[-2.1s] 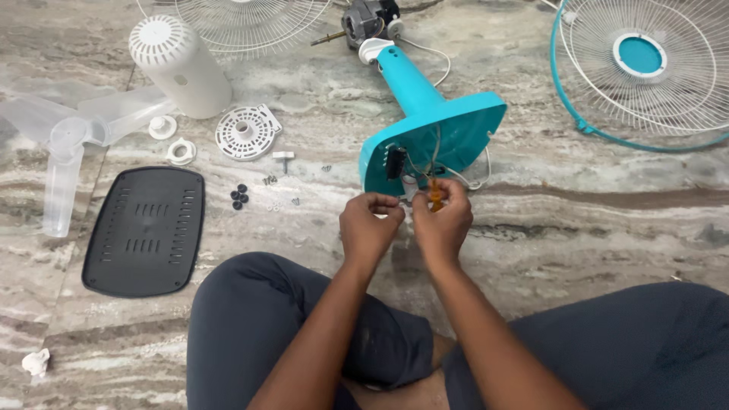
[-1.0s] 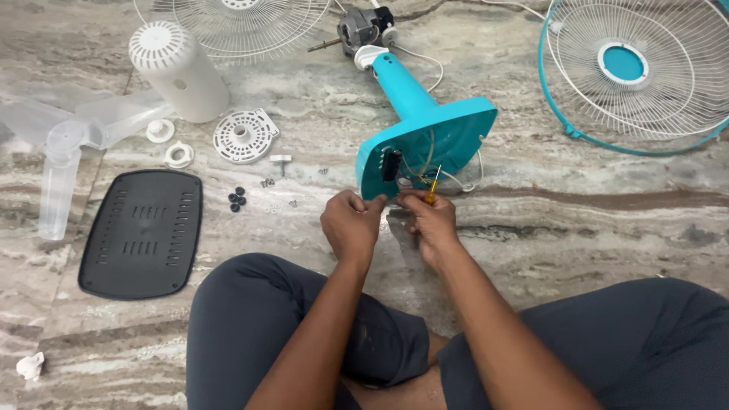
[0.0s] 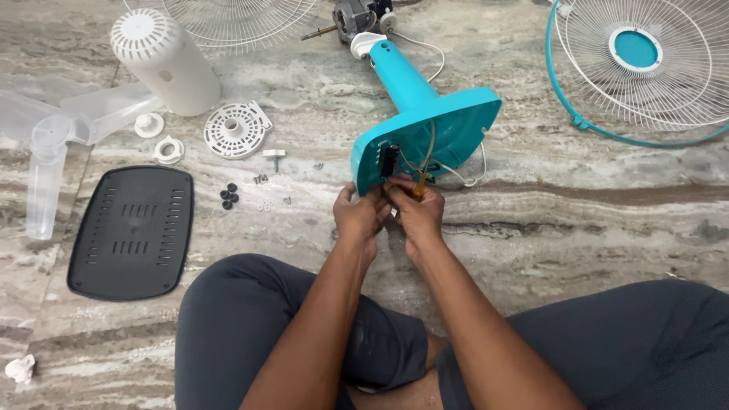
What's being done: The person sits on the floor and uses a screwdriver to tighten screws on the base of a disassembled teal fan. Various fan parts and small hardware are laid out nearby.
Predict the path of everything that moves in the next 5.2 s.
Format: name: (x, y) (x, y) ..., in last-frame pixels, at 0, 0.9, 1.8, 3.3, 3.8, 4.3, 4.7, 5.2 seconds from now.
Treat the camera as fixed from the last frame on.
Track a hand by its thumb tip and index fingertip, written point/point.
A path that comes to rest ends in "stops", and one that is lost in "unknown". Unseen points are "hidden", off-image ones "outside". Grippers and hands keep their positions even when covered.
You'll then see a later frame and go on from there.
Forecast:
yellow-handled screwdriver: (420, 187) (406, 189) (405, 187) (419, 205) (404, 212) stops
left hand: (378, 183)/(358, 181) (366, 178)/(365, 178) (366, 178)/(372, 178) (389, 198)/(338, 186) (387, 190)/(362, 176) (398, 203)/(360, 175) (398, 205)/(356, 180) (397, 202)/(354, 181)
right hand: (389, 187)/(390, 182) (390, 182)/(390, 184) (389, 179)/(395, 187) (419, 226)/(428, 211) (405, 229)/(410, 215) (408, 225)/(411, 210) stops

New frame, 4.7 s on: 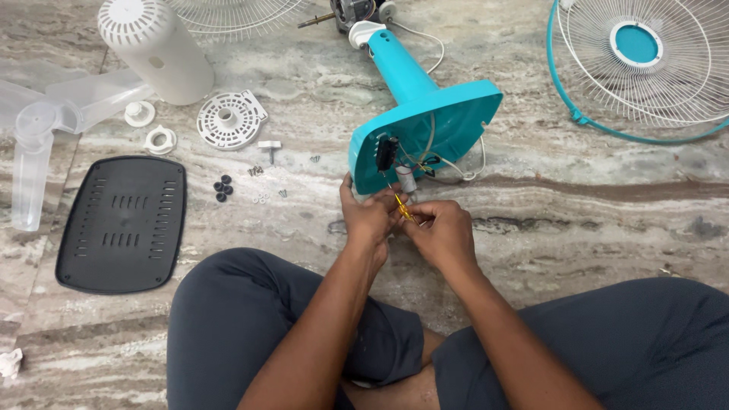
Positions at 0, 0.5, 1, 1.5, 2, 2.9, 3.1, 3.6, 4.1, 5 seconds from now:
yellow-handled screwdriver: (402, 207) (403, 208) (397, 199) (388, 187) (395, 196) (392, 193) (391, 194) (391, 184) (393, 181) (388, 184)
teal fan base with stand and motor: (420, 112) (419, 113) (413, 108) (410, 96) (409, 98) (412, 100) (412, 100) (411, 97) stops
left hand: (395, 200)/(353, 174) (395, 197)/(351, 176) (373, 178)/(345, 165) (372, 169)/(338, 152) (383, 181)/(339, 155) (352, 164)/(345, 156) (353, 163)/(344, 156) (353, 160)/(344, 157) (387, 179)/(342, 157) (349, 156)/(345, 154)
right hand: (404, 222)/(407, 210) (405, 219)/(407, 206) (399, 209)/(401, 194) (388, 193)/(393, 184) (392, 210)/(398, 187) (389, 206)/(396, 199) (388, 207)/(394, 201) (394, 196)/(397, 196) (397, 183)/(404, 204) (388, 197)/(395, 203)

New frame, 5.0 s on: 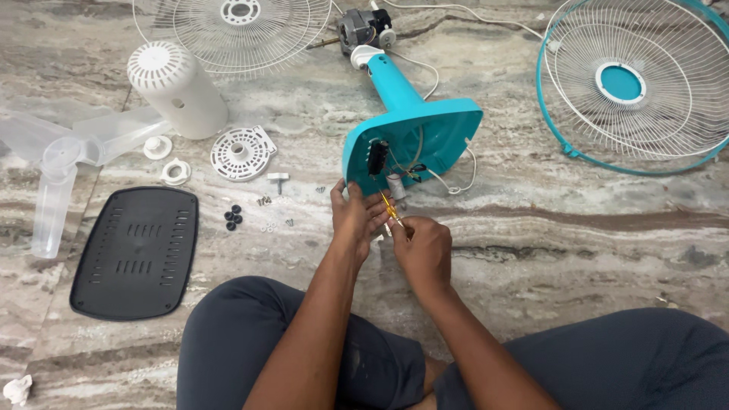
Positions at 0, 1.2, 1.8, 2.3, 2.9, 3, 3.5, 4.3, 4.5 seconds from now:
right hand: (391, 221)/(398, 227) (388, 222)/(386, 234) (394, 216)/(401, 209) (398, 211)/(403, 205) (407, 207)/(390, 220) (405, 207)/(394, 222) (394, 219)/(404, 220) (380, 213)/(380, 230) (388, 212)/(371, 225)

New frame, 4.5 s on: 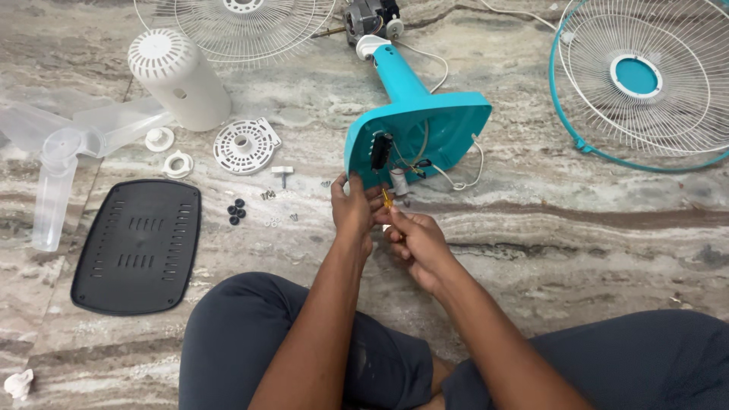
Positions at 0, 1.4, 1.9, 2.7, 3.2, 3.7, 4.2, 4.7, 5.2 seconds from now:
yellow-handled screwdriver: (388, 202) (395, 214) (402, 207) (397, 212) (397, 211) (399, 205) (396, 208) (390, 211) (396, 209)
right hand: (395, 208)/(377, 220) (397, 209)/(387, 218) (403, 221)/(403, 191) (398, 221)/(402, 218) (397, 221)/(401, 216) (401, 219)/(405, 214) (392, 216)/(402, 212) (394, 213)/(388, 222) (396, 223)/(401, 216)

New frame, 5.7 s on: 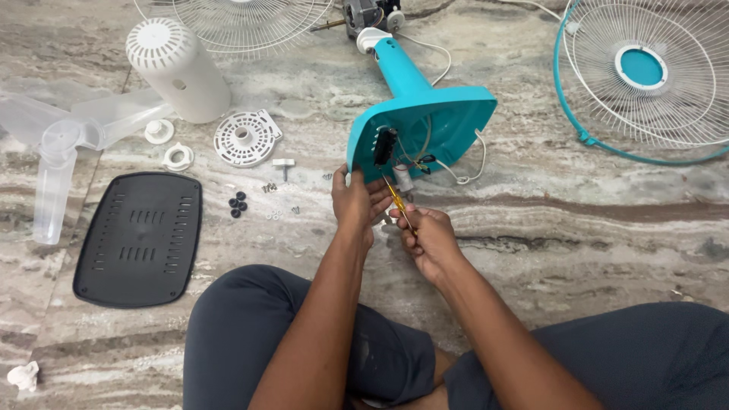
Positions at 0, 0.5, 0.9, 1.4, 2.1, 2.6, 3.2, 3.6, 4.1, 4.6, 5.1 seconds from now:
right hand: (406, 207)/(394, 214) (400, 209)/(403, 193) (400, 207)/(402, 204) (405, 199)/(394, 210) (399, 212)/(402, 201) (400, 210)/(406, 197) (399, 210)/(406, 209) (400, 211)/(405, 210) (399, 211)/(404, 211) (399, 211)/(405, 211) (405, 204)/(392, 214)

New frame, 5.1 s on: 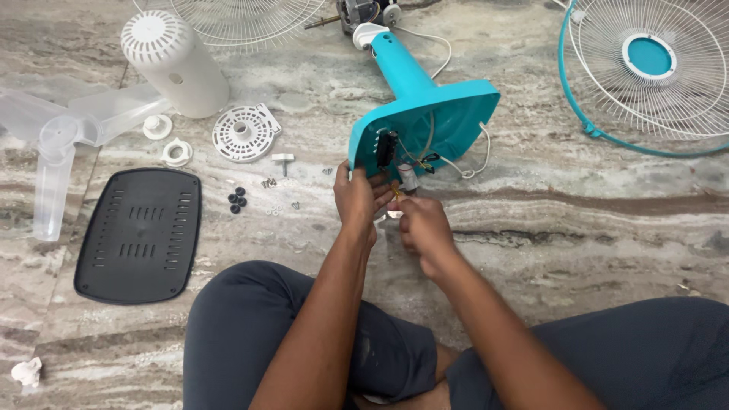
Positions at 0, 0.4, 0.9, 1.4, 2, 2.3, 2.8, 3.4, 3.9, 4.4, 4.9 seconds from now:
left hand: (361, 162)/(365, 160) (358, 160)/(363, 158) (361, 161)/(365, 160) (358, 160)/(361, 160) (360, 158)/(363, 158) (360, 159)/(362, 160) (360, 161)/(363, 160) (364, 167)/(366, 162) (363, 177)/(364, 165) (358, 163)/(362, 165) (359, 157)/(367, 163)
right hand: (404, 200)/(391, 210) (394, 211)/(396, 216) (395, 203)/(407, 211) (402, 193)/(395, 208) (394, 205)/(406, 206) (394, 205)/(399, 208) (402, 198)/(393, 210) (399, 204)/(411, 208) (409, 196)/(408, 209) (404, 200)/(403, 198) (401, 202)/(408, 208)

